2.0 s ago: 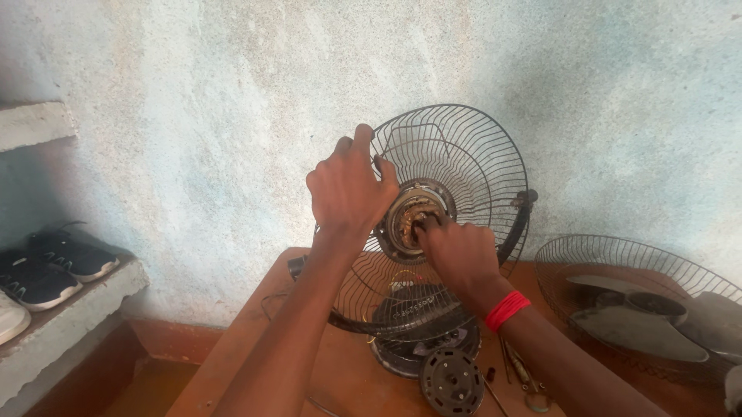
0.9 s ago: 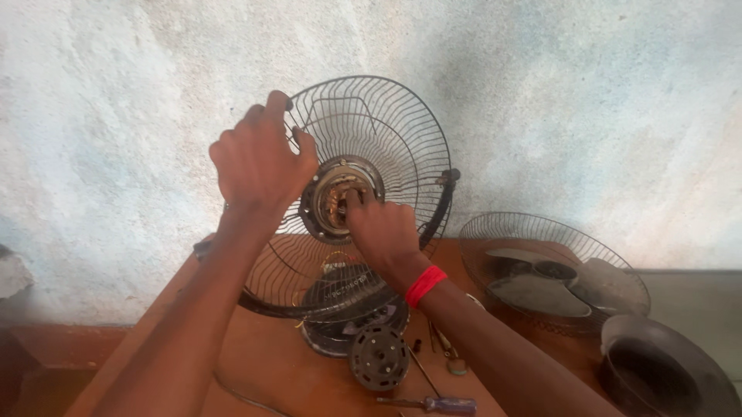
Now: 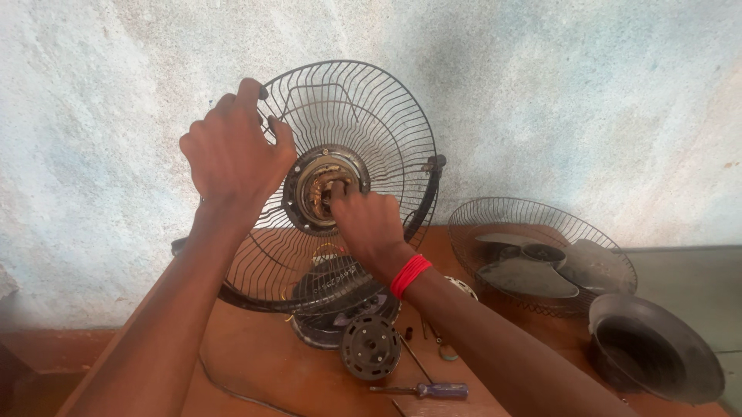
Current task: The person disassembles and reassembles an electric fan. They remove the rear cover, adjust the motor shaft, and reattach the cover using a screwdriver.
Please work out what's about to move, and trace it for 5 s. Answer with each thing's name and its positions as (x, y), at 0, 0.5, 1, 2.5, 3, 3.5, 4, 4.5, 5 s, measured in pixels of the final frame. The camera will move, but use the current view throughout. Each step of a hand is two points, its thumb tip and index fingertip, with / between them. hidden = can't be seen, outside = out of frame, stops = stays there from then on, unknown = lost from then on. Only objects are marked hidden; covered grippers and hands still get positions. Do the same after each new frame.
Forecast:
right hand: (349, 214)/(348, 189) (351, 208)/(350, 190) (335, 206)/(353, 194) (341, 209)/(354, 193) (356, 210)/(354, 192) (337, 210)/(351, 183) (335, 201)/(357, 202) (337, 204)/(358, 192) (342, 208)/(352, 189)

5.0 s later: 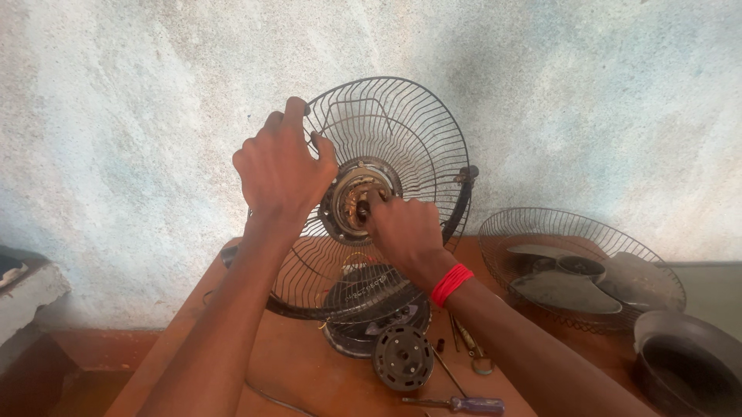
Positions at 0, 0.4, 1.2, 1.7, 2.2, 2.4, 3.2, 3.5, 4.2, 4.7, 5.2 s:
right hand: (372, 218)/(381, 199) (369, 213)/(391, 229) (378, 220)/(381, 200) (372, 218)/(385, 208) (376, 220)/(382, 205) (376, 221)/(382, 209) stops

